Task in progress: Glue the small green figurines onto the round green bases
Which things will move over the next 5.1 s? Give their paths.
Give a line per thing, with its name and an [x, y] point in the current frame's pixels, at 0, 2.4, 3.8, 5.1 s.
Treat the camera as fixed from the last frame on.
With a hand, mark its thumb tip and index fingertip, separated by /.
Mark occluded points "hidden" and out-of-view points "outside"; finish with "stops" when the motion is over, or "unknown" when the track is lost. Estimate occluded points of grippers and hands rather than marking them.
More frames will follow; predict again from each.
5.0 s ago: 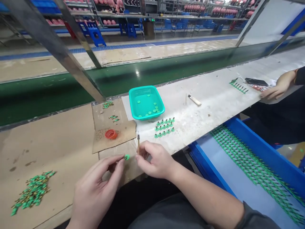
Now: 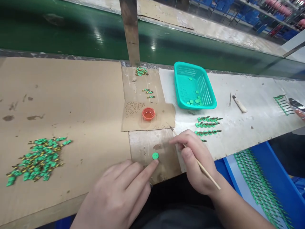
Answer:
thin wooden glue brush: [196, 160] [185, 113] [173, 172] [169, 95]
left hand: [145, 177]/[158, 163] [142, 176]/[154, 160] [145, 183]/[153, 178] unknown
right hand: [179, 148]/[169, 145] [154, 115]/[153, 122] [160, 163]/[155, 166] [149, 104]/[155, 116]

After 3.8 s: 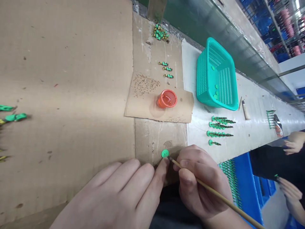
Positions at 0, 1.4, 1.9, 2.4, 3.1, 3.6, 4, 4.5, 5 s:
thin wooden glue brush: [212, 191] [221, 77] [219, 78] [275, 96] [231, 194] [233, 192] [245, 187] [198, 172] [218, 191]
right hand: [185, 171]/[178, 174] [185, 82]/[186, 104] [183, 83]/[184, 105] [197, 99]/[193, 113] [191, 168]/[184, 173] [189, 165]/[183, 171] [198, 165]/[191, 167] [177, 155]/[168, 165] [189, 178]/[190, 179]

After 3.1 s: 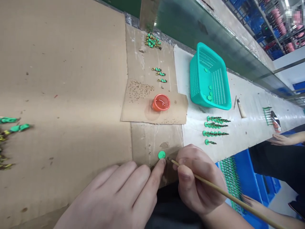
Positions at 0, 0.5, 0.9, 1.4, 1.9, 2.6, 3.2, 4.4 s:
thin wooden glue brush: [219, 190] [221, 187] [232, 182] [192, 171] [212, 188] [245, 227] [223, 168] [218, 155]
small green figurine: hidden hidden hidden hidden [157, 194] [205, 212] [175, 167] [170, 154]
left hand: [144, 186]/[159, 171] [143, 188]/[159, 174] [142, 188]/[161, 163] [151, 183]/[161, 169] [151, 202]/[150, 211] [224, 228]/[179, 201] [173, 168]/[169, 167] [165, 159]/[171, 162]
right hand: [184, 167]/[177, 172] [182, 165]/[176, 170] [191, 164]/[184, 167] [172, 156]/[163, 165] [183, 177]/[183, 178] [216, 205]/outside [213, 157]/[220, 143] [211, 160]/[207, 164]

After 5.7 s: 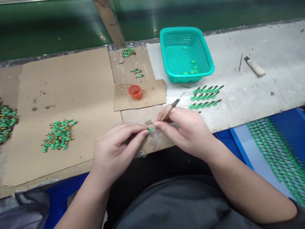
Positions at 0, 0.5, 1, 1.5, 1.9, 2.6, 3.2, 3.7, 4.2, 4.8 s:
thin wooden glue brush: [169, 111] [155, 109] [146, 111] [164, 116] [159, 118] [181, 117] [179, 126] [209, 157] [221, 151] [173, 161]
round green base: [150, 130] [150, 131] hidden hidden hidden [148, 133] [148, 148] [203, 112] [201, 116] [201, 116]
small green figurine: hidden hidden hidden hidden hidden [145, 130] [144, 140] [206, 107] [204, 113] [204, 113]
left hand: [146, 132]/[148, 132] [144, 132]/[148, 131] [144, 132]/[148, 129] [145, 132]/[148, 131] [144, 131]/[149, 131] [143, 129]/[142, 130] [146, 136]/[140, 140] [206, 110]/[207, 112] [206, 142]/[201, 149] [107, 164]/[111, 167]
right hand: [156, 124]/[159, 129] [149, 123]/[145, 127] [147, 123]/[150, 131] [152, 126]/[153, 131] [150, 127]/[148, 132] [168, 123]/[171, 125] [167, 136]/[168, 140] [199, 164]/[198, 169] [213, 158]/[212, 164] [154, 159]/[166, 165]

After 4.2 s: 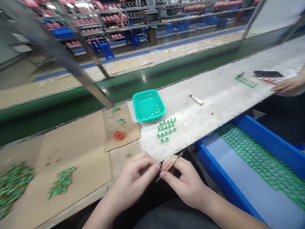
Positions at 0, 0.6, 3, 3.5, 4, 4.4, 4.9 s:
thin wooden glue brush: [169, 167] [143, 182] [146, 143] [144, 163] [136, 164] [133, 161] [132, 166]
round green base: hidden hidden hidden [134, 163] [127, 164] [121, 159] [124, 160]
left hand: [160, 162]/[162, 168] [99, 193]/[103, 198] [75, 184]/[86, 179] [102, 173]/[111, 172] [105, 175]/[112, 171] [110, 176]/[117, 170] [108, 179]/[113, 170]
right hand: [163, 172]/[164, 177] [130, 183]/[140, 187] [135, 144]/[139, 145] [135, 165]/[134, 163] [130, 164]/[127, 166] [125, 160]/[123, 161] [122, 162]/[124, 162]

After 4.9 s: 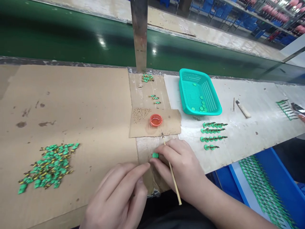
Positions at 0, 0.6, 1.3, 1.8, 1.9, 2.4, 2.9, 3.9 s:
thin wooden glue brush: [172, 169] [216, 146] [188, 117] [185, 116] [185, 116] [204, 135] [181, 177] [181, 174]
left hand: [135, 180]/[148, 171] [147, 176]/[158, 162] [145, 176]/[157, 160] unknown
right hand: [154, 157]/[155, 158] [180, 135]/[171, 133] [159, 117]/[166, 129] [158, 116]/[166, 128] [159, 117]/[166, 128] [166, 128]/[169, 138] [166, 170]/[164, 169] [162, 166]/[161, 168]

